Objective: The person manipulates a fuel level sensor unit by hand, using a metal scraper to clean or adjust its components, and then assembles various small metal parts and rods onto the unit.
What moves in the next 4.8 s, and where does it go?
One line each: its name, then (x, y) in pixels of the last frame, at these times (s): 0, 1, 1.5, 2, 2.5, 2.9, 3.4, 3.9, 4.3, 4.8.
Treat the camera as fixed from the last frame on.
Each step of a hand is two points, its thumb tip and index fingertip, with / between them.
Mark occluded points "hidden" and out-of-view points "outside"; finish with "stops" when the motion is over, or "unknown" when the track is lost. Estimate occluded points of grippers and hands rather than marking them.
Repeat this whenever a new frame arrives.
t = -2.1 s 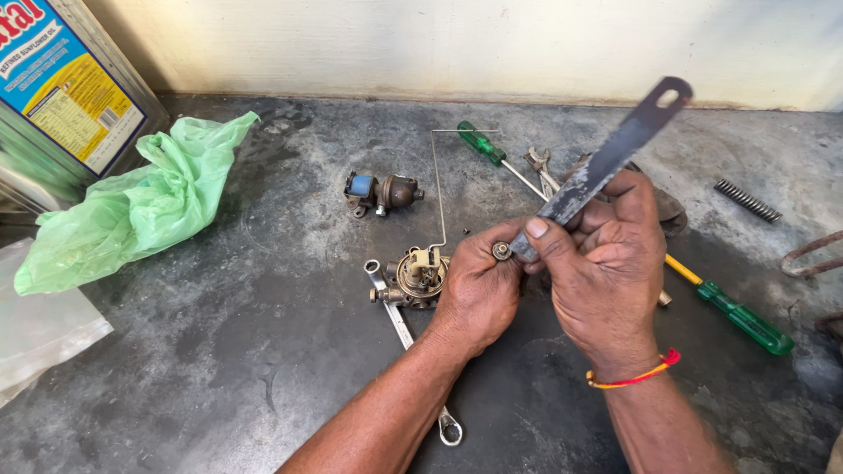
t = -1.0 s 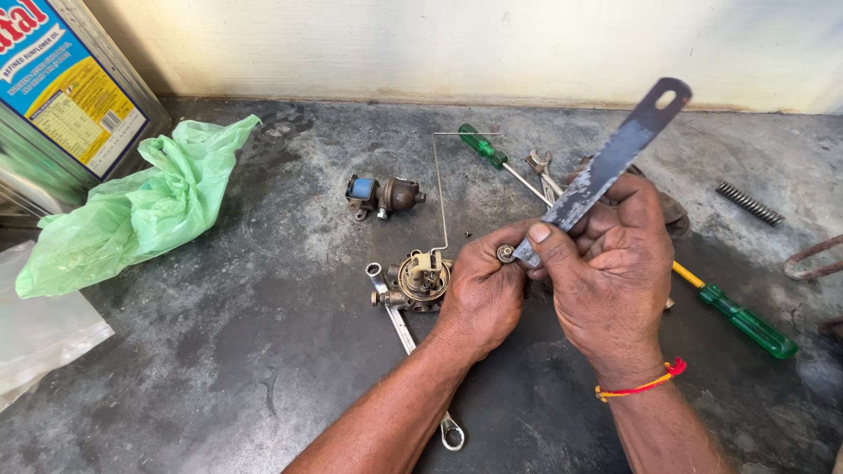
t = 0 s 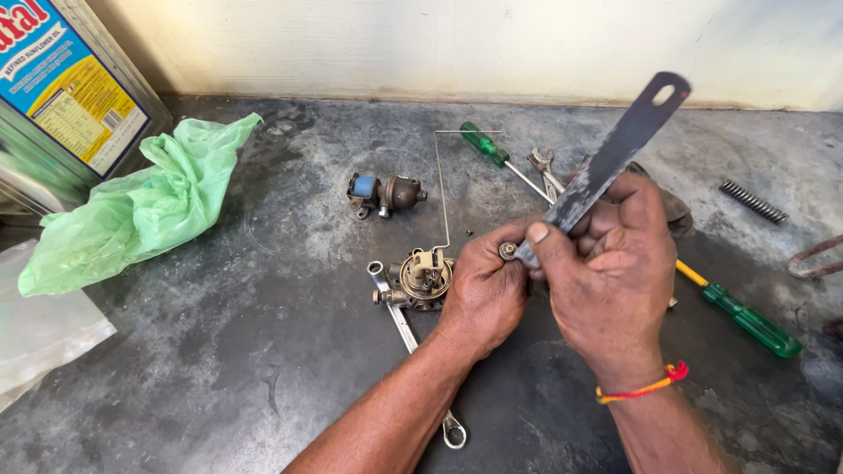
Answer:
flat metal scraper blade: (606, 165) (605, 156) (612, 155) (612, 155) (639, 146) (603, 152) (591, 147) (611, 148) (599, 148) (608, 168)
left hand: (531, 252)/(558, 230) (530, 253)/(560, 229) (536, 251)/(560, 215) (534, 265)/(566, 237) (546, 247)/(562, 229) (534, 261)/(565, 248) (534, 250)/(554, 269) stops
right hand: (538, 219)/(581, 181) (541, 218)/(586, 181) (541, 215)/(588, 178) (544, 217)/(594, 188) (559, 219)/(608, 178) (544, 233)/(561, 213) (540, 226)/(563, 207) (547, 224)/(574, 210) (544, 228)/(568, 210) (542, 237)/(564, 214)

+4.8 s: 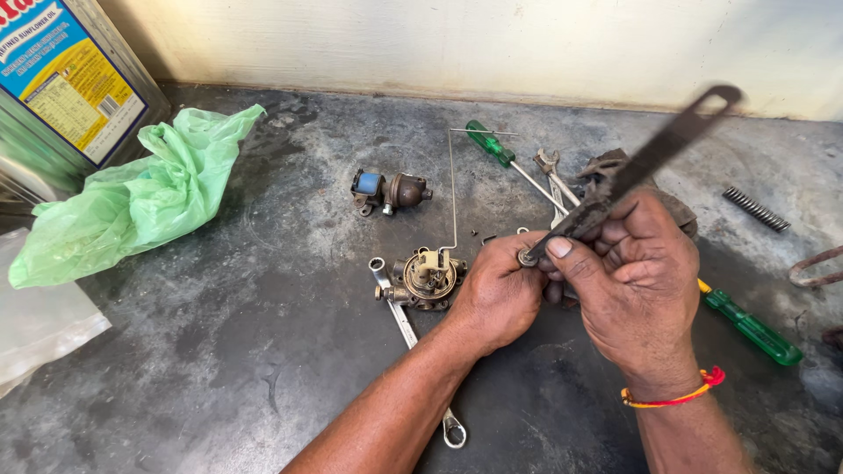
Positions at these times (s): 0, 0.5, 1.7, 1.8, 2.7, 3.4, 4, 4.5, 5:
flat metal scraper blade: (630, 174) (642, 218) (693, 172) (691, 169) (658, 186) (703, 180) (668, 177) (654, 175) (643, 176)
small round-headed metal valve pin: (527, 257) (528, 250) (540, 265) (538, 263) (548, 235) (547, 220) (543, 233) (538, 226) (536, 231)
left hand: (549, 259)/(570, 272) (544, 253)/(556, 269) (548, 266)/(572, 258) (551, 268)/(573, 249) (555, 242)/(558, 222) (541, 231)/(558, 207) (527, 225)/(554, 220) (529, 217)/(542, 225) (528, 222)/(543, 222)
right hand: (559, 241)/(582, 219) (553, 256)/(566, 231) (612, 241)/(623, 202) (618, 219)/(624, 200) (613, 214)/(626, 188) (608, 211)/(631, 189) (589, 213)/(602, 198) (578, 212)/(596, 194) (567, 213)/(585, 191)

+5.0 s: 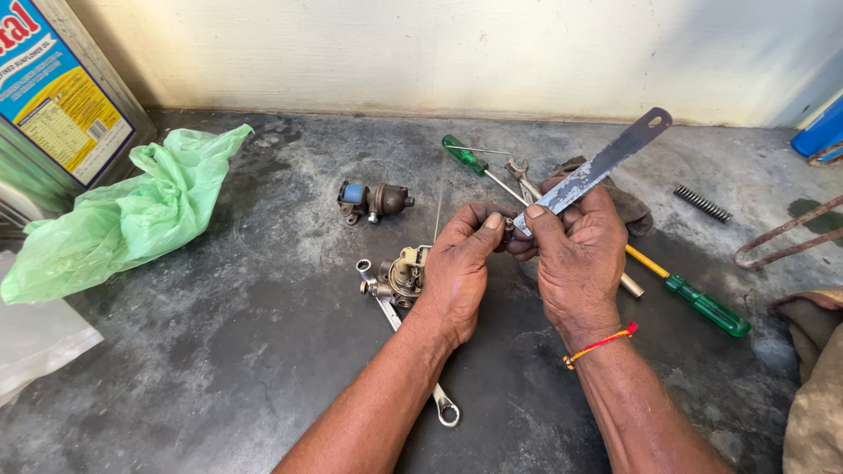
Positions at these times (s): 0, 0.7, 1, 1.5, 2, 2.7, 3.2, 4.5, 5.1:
flat metal scraper blade: (593, 170) (606, 171) (615, 166) (608, 169) (607, 184) (637, 234) (637, 243) (589, 164) (610, 179)
small round-headed metal valve pin: (507, 225) (512, 223) (517, 216) (515, 215) (514, 232) (520, 252) (513, 258) (500, 223) (501, 228)
left hand: (499, 217)/(512, 217) (502, 213)/(514, 227) (507, 213)/(520, 221) (508, 211)/(526, 212) (508, 225)/(521, 233) (511, 239)/(520, 257) (505, 244)/(512, 260) (491, 217)/(517, 225) (490, 212)/(502, 235)
right hand: (532, 206)/(546, 186) (534, 206)/(555, 185) (542, 204)/(565, 179) (545, 203)/(566, 173) (543, 226)/(564, 191) (562, 276)/(584, 240) (562, 287)/(582, 251) (530, 209)/(531, 193) (528, 230)/(529, 220)

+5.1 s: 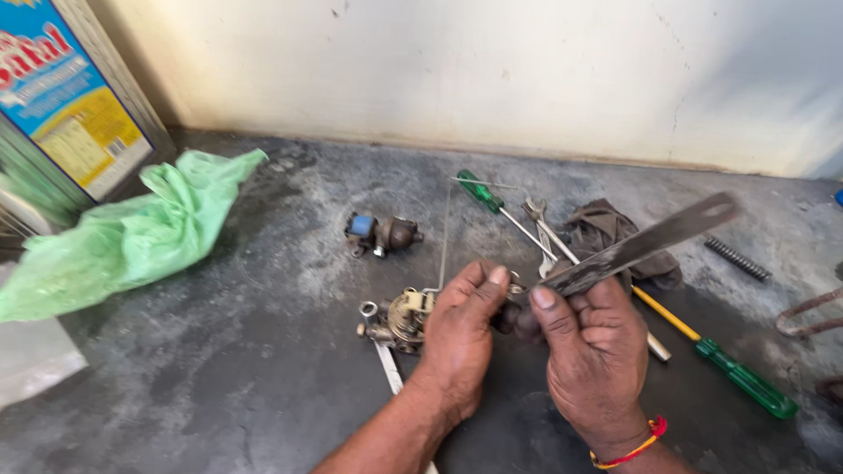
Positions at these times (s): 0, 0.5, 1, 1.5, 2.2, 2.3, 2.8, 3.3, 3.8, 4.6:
flat metal scraper blade: (632, 250) (626, 232) (631, 239) (628, 241) (623, 250) (620, 248) (599, 243) (611, 234) (610, 228) (614, 225)
small round-headed metal valve pin: (515, 288) (513, 300) (512, 310) (512, 303) (515, 297) (515, 293) (533, 293) (525, 286) (521, 284) (517, 283)
left hand: (504, 271)/(515, 296) (504, 266)/(525, 295) (506, 262)/(520, 303) (507, 264)/(526, 301) (503, 271)/(524, 300) (501, 277)/(522, 302) (525, 295)/(530, 305) (521, 293)/(532, 299) (518, 290)/(530, 292) (514, 290)/(528, 290)
right hand: (542, 295)/(544, 283) (550, 289)/(546, 280) (554, 288)/(552, 285) (535, 293)/(538, 287) (535, 290)/(540, 284) (537, 287)/(540, 280) (550, 268)/(562, 269) (546, 278)/(550, 275) (547, 277)/(547, 275) (545, 269)/(547, 268)

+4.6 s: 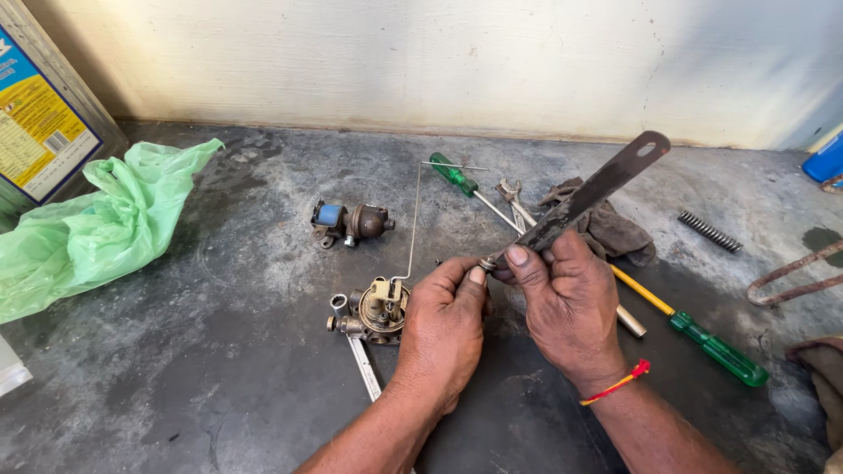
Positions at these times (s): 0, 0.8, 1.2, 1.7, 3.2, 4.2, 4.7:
flat metal scraper blade: (581, 199) (582, 199) (591, 189) (556, 210) (574, 190) (562, 198) (574, 201)

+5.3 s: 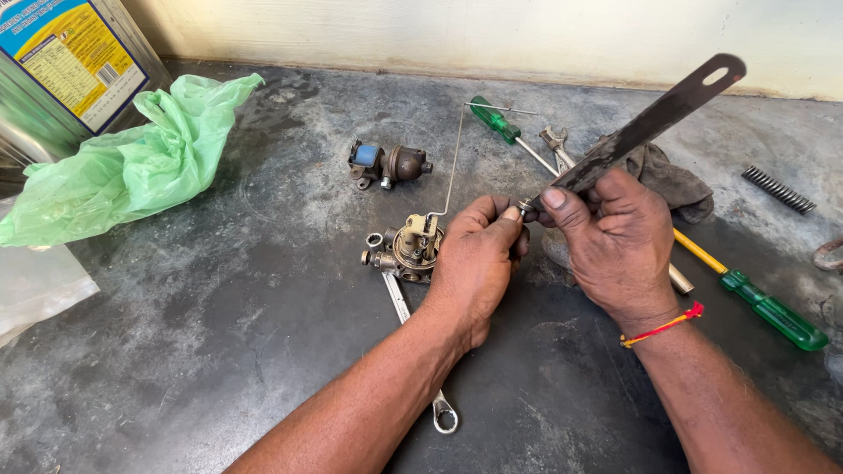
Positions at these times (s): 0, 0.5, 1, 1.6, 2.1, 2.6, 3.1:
small round-headed metal valve pin: (524, 207) (523, 208) (525, 209) (530, 210) (528, 212) (537, 218) (520, 209)
left hand: (518, 211)/(531, 220) (518, 212)/(530, 223) (520, 213)/(529, 225) (523, 215)/(532, 228) (518, 218)/(535, 223) (529, 222)/(538, 238) (514, 216)/(530, 215)
right hand: (547, 195)/(558, 196) (552, 195)/(553, 189) (553, 193)/(554, 190) (551, 192)/(567, 200) (561, 187)/(559, 175) (552, 189)/(565, 195) (551, 190)/(553, 188)

